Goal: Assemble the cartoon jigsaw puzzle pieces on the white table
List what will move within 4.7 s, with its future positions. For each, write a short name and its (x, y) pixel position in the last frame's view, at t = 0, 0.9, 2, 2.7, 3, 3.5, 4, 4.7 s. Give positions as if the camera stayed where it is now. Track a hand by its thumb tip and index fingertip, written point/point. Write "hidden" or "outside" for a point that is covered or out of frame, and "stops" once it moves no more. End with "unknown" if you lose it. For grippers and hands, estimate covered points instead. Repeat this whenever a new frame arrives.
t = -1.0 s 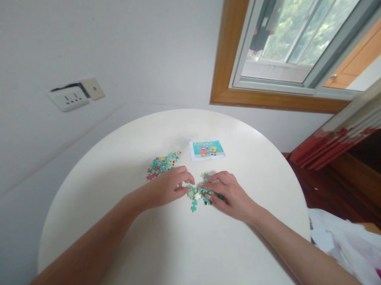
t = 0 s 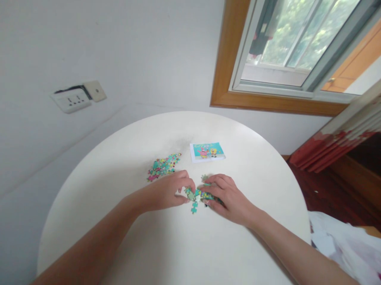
pile of teal and green puzzle pieces: (199, 195) (197, 196) (206, 195) stops
left hand: (185, 200)/(192, 195) (184, 198)/(189, 192) (186, 191)/(191, 189) (195, 183)/(206, 180) (194, 183)/(203, 185) (196, 184)/(204, 183) (197, 186)/(205, 184) (198, 189)/(204, 188)
right hand: (208, 203)/(200, 191) (204, 205)/(197, 191) (218, 183)/(210, 177) (213, 185)/(209, 181) (213, 186)/(210, 182) (221, 178)/(218, 179) (221, 179)/(216, 180) (230, 198)/(221, 196)

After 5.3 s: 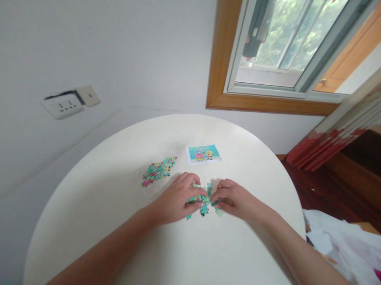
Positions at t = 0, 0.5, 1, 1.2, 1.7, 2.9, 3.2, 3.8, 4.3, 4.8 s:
pile of teal and green puzzle pieces: (204, 200) (199, 198) (199, 199) (199, 199) (201, 197) (198, 196) (199, 196) (190, 201) (194, 203) (200, 207)
left hand: (199, 200)/(206, 195) (185, 188)/(190, 189) (185, 203)/(192, 196) (187, 200)/(194, 196) (187, 194)/(193, 192) (181, 203)/(183, 203) (185, 203)/(190, 201) (181, 204)/(181, 200) (176, 199)/(179, 193) (180, 185)/(183, 183)
right hand: (217, 204)/(211, 205) (222, 198)/(217, 198) (216, 201)/(210, 198) (210, 206)/(207, 201) (220, 196)/(217, 192) (212, 206)/(209, 203) (212, 200)/(210, 197) (194, 200)/(186, 199) (187, 196)/(185, 194) (198, 184)/(189, 182)

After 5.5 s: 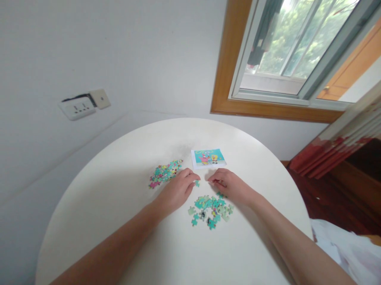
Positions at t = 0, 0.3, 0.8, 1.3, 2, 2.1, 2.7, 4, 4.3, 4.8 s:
right hand: (217, 183)/(208, 183) (218, 185)/(211, 186) (211, 198)/(204, 196) (203, 205)/(200, 201) (205, 175)/(201, 176) (204, 176)/(201, 177) (209, 176)/(203, 176) (234, 195)/(227, 191) (233, 192)/(228, 191) (234, 187)/(230, 188)

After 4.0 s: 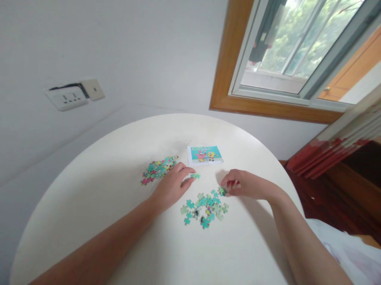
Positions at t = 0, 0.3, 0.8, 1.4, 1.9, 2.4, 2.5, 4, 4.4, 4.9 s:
light green puzzle piece: (222, 191) (222, 189) (223, 186) (224, 181) (224, 185) (231, 184) stops
right hand: (230, 194)/(223, 190) (229, 192)/(223, 190) (230, 186)/(225, 187) (231, 178)/(226, 181) (228, 190)/(222, 185) (236, 185)/(230, 184) (235, 185)/(228, 183) (234, 188)/(231, 189) (237, 189)/(233, 191) (238, 190)/(232, 191)

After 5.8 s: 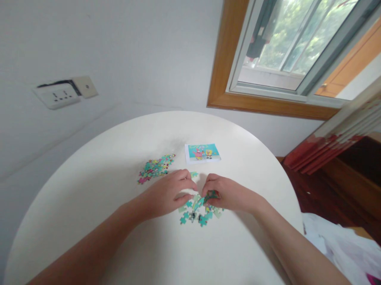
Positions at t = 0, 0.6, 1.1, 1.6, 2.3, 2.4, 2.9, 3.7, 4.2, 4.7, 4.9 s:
pile of teal and green puzzle pieces: (200, 209) (198, 212) (199, 213) (199, 211) (200, 207) (201, 207) (200, 207) (208, 201) (210, 200) (209, 201) (205, 202)
left hand: (189, 195)/(195, 193) (185, 203)/(193, 201) (184, 204)/(193, 201) (183, 207)/(192, 203) (187, 216)/(193, 210) (188, 214)/(193, 209) (196, 207)/(193, 206) (199, 206)/(195, 210) (199, 201)/(194, 205) (194, 199)/(187, 205) (194, 199)/(186, 205)
right hand: (208, 204)/(202, 200) (206, 209)/(192, 209) (204, 210)/(198, 206) (209, 212)/(201, 214) (210, 212)/(203, 208) (210, 211)/(202, 206) (206, 211)/(200, 205) (228, 206)/(221, 203) (229, 204)/(224, 204) (224, 192)/(221, 194) (212, 201)/(206, 198)

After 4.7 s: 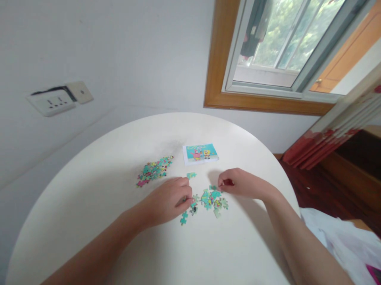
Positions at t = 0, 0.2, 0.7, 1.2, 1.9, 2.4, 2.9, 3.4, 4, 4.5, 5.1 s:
pile of teal and green puzzle pieces: (208, 200) (204, 202) (202, 203) (200, 203) (195, 208) (204, 201) (209, 201) (211, 200) (212, 199) (208, 202) (205, 203)
left hand: (193, 199)/(186, 206) (192, 199)/(185, 206) (189, 198)/(179, 206) (186, 198)/(174, 205) (180, 208)/(176, 203) (181, 217)/(183, 199) (200, 203)/(211, 194) (198, 204)/(204, 200) (198, 202)/(204, 201) (182, 183)/(189, 181) (191, 209)/(197, 198)
right hand: (222, 191)/(220, 194) (211, 200)/(205, 198) (210, 198)/(204, 200) (209, 200)/(208, 200) (201, 213)/(198, 213) (215, 187)/(208, 189) (222, 196)/(213, 195) (227, 195)/(220, 193) (232, 189)/(224, 186) (229, 185)/(221, 189) (219, 196)/(211, 196)

